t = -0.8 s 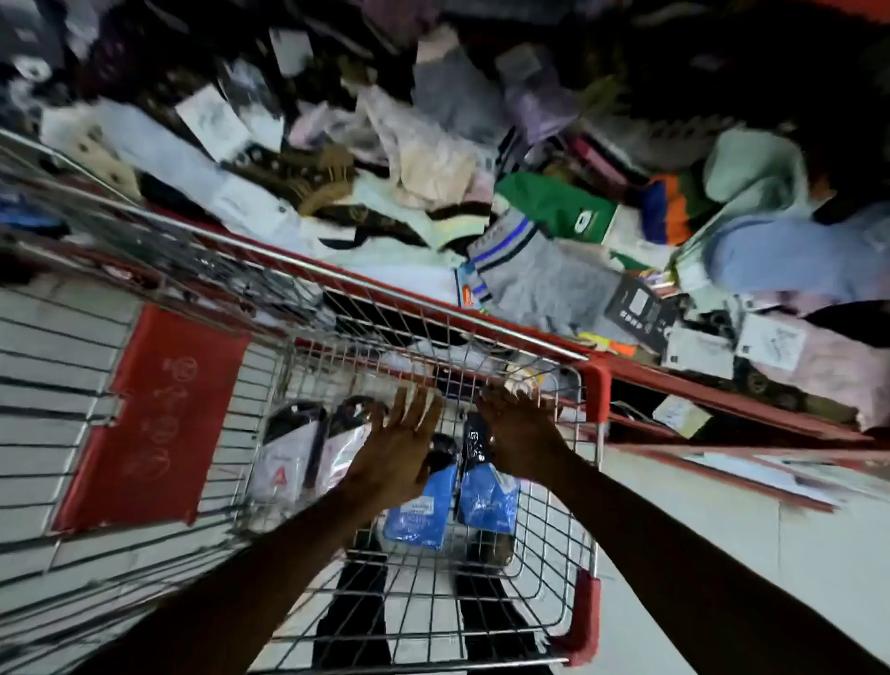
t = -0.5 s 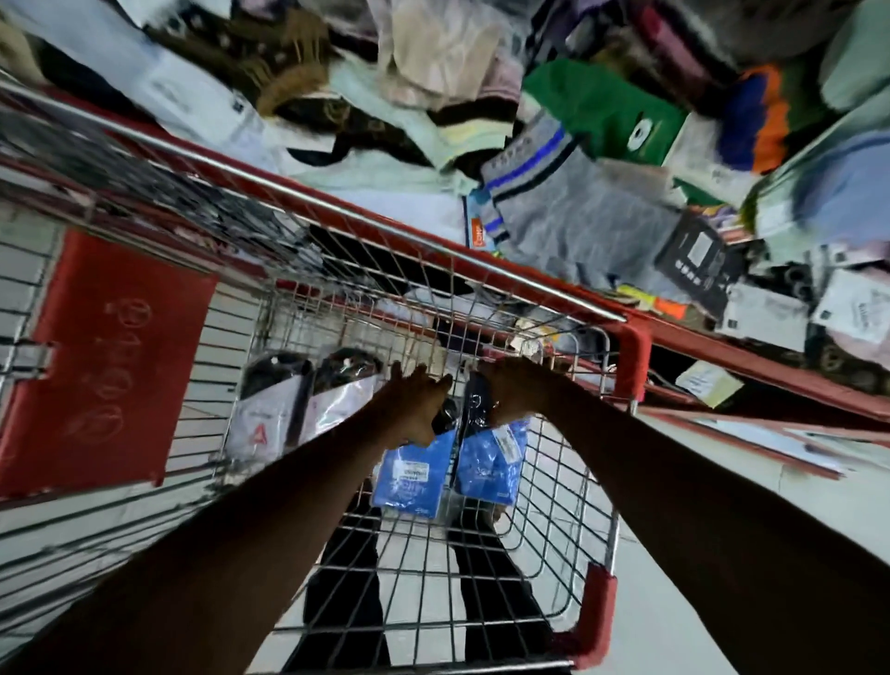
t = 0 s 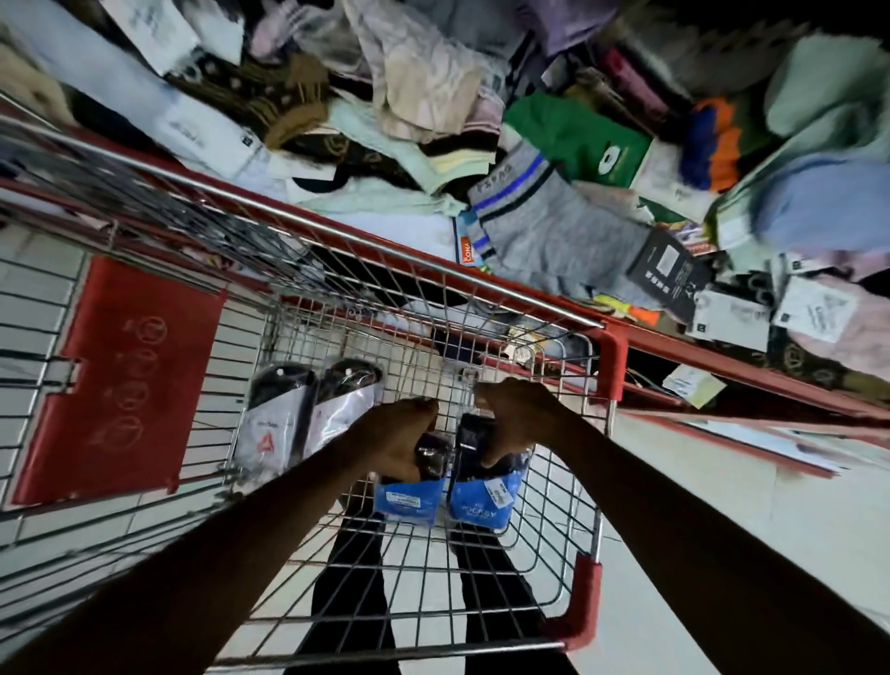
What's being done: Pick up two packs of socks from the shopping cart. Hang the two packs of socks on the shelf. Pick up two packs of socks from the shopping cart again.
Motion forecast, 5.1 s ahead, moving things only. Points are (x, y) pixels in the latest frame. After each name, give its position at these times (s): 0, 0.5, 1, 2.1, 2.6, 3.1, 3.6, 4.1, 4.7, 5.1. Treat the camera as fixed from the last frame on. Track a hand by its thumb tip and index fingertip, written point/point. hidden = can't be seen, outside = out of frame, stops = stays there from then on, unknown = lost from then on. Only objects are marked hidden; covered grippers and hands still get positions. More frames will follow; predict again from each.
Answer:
blue and black Jockey sock pack: (413, 479) (378, 399) hidden hidden hidden hidden hidden hidden hidden hidden
blue and black Jockey sock pack: (487, 473) (505, 372) hidden hidden hidden hidden hidden hidden hidden hidden
grey and black Reebok sock pack: (273, 420) (273, 420) hidden hidden hidden hidden hidden (288, 431) (278, 449) (236, 335)
grey and black Reebok sock pack: (341, 409) (341, 409) (341, 409) (341, 409) (341, 409) (341, 409) (341, 409) (346, 419) (319, 435) (302, 312)
left hand: (417, 478)/(427, 423) (368, 417)/(397, 311) unknown
right hand: (484, 469)/(480, 402) (504, 387)/(511, 288) unknown

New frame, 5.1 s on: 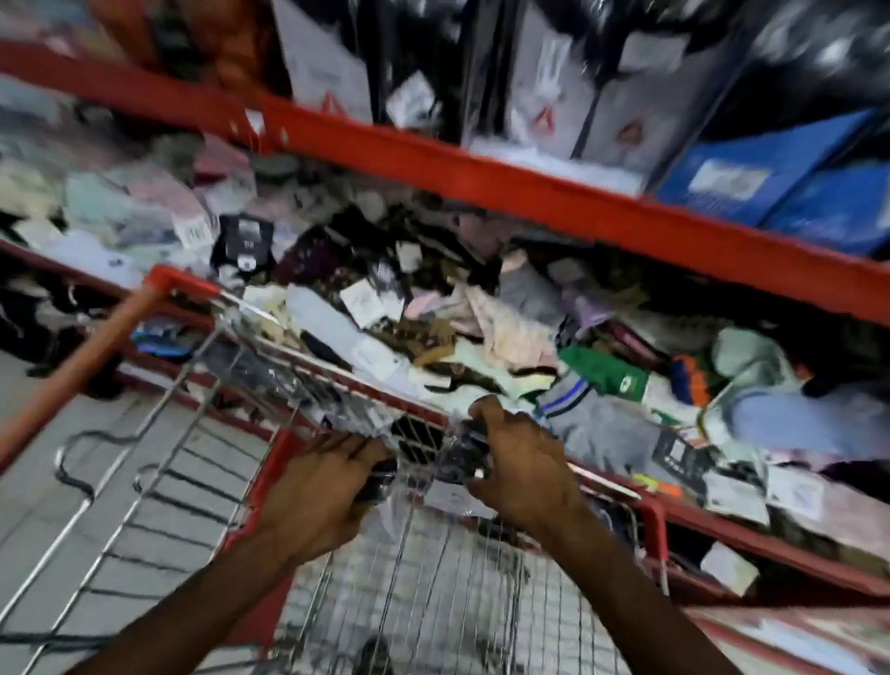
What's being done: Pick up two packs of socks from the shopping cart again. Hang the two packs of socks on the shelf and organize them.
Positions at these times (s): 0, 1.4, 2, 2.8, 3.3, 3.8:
grey and black Reebok sock pack: (378, 490) (560, 21) (544, 64) (544, 67) (548, 60) (552, 53)
grey and black Reebok sock pack: (464, 470) (660, 81) (664, 77) (655, 70) (654, 69) (667, 60)
left hand: (360, 516)/(379, 467) outside (545, 23)/outside (543, 17)/outside (515, 50)/outside (563, 70)/outside
right hand: (464, 482)/(471, 413) (653, 77)/outside (663, 79)/outside (655, 8)/outside (670, 69)/outside (663, 88)/outside

